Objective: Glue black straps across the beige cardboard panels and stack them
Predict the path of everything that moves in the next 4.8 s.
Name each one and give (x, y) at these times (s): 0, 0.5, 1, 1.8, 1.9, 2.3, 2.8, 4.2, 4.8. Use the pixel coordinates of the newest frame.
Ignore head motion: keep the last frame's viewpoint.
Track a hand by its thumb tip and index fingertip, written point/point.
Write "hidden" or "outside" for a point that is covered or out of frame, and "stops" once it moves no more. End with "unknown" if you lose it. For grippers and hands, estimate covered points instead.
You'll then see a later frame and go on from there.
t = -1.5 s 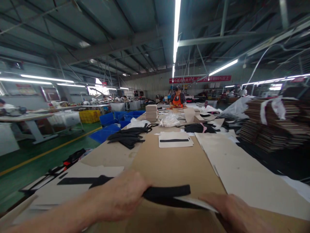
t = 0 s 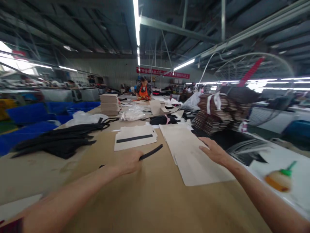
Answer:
bunch of black straps: (135, 160) (186, 178) (175, 211) hidden hidden hidden outside outside outside
beige cardboard panel: (201, 163) (200, 164) (178, 231) outside stops
left hand: (141, 160)/(143, 162) (186, 182)/(186, 178) unknown
right hand: (201, 147)/(198, 141) (228, 176)/(225, 175) outside outside outside outside outside outside/(167, 227) outside

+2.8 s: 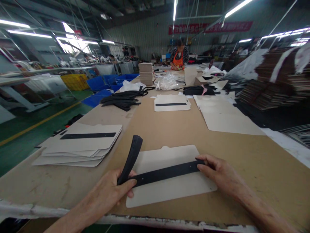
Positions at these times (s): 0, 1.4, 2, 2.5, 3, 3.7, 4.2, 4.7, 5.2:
bunch of black straps: (125, 173) (132, 170) (133, 175) (134, 171) (136, 171) (133, 185) (132, 191) (134, 165) (136, 136)
beige cardboard panel: (170, 175) (170, 175) (170, 175) (170, 175) (170, 175) (170, 175) (166, 170) (173, 155) (179, 138)
black strap: (167, 173) (167, 170) (171, 171) (171, 170) (172, 170) (172, 168) (167, 169) (169, 138) (170, 116)
left hand: (139, 178)/(135, 177) (140, 173)/(139, 176) (137, 180)/(139, 180) (138, 174)/(139, 173) (139, 174)/(138, 175) (133, 184)/(148, 173) (141, 197)/(148, 173) unknown
right hand: (199, 165)/(196, 162) (197, 163)/(194, 159) (196, 165)/(197, 167) (196, 166)/(197, 167) (196, 165)/(198, 166) (197, 165)/(191, 165) (202, 177)/(188, 169) unknown

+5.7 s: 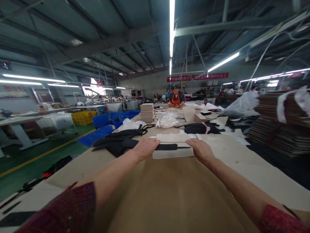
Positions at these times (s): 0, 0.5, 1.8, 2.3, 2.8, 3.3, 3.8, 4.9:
bunch of black straps: (150, 147) (163, 158) hidden hidden hidden hidden hidden outside
black strap: (174, 148) (174, 156) stops
beige cardboard panel: (249, 173) (260, 179) hidden hidden hidden hidden hidden hidden
left hand: (154, 145)/(159, 144) (166, 162)/(167, 161) unknown
right hand: (196, 147)/(187, 143) (220, 161)/(211, 148) unknown

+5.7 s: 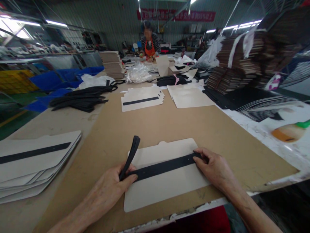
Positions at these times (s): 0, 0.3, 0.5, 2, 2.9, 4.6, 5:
bunch of black straps: (125, 170) (125, 170) (126, 170) (127, 179) (129, 187) (97, 104) (117, 109)
beige cardboard panel: (165, 173) (165, 173) (165, 173) (165, 173) (165, 173) (133, 98) (138, 101)
black strap: (164, 168) (164, 167) (164, 167) (170, 168) (171, 167) (134, 100) (138, 104)
left hand: (136, 174)/(133, 178) (135, 174)/(134, 176) (136, 174)/(134, 176) (136, 178)/(136, 179) (130, 188)/(145, 174) (102, 106)/(113, 105) (123, 116)/(124, 109)
right hand: (196, 157)/(193, 153) (196, 157)/(193, 152) (196, 157)/(193, 152) (198, 161)/(197, 158) (196, 161)/(194, 159) (164, 101)/(152, 99) (155, 110)/(154, 101)

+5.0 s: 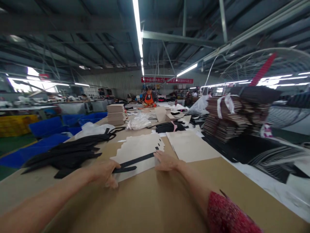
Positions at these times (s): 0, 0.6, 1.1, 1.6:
bunch of black straps: (110, 171) (173, 150) (175, 147) hidden
beige cardboard panel: (193, 147) (193, 147) (192, 149) (200, 171)
left hand: (116, 183)/(120, 169) (175, 150)/(172, 151) (176, 151)/(175, 148) unknown
right hand: (157, 167)/(155, 155) (212, 145)/(211, 144) (202, 142)/(204, 140) (222, 164)/(213, 157)

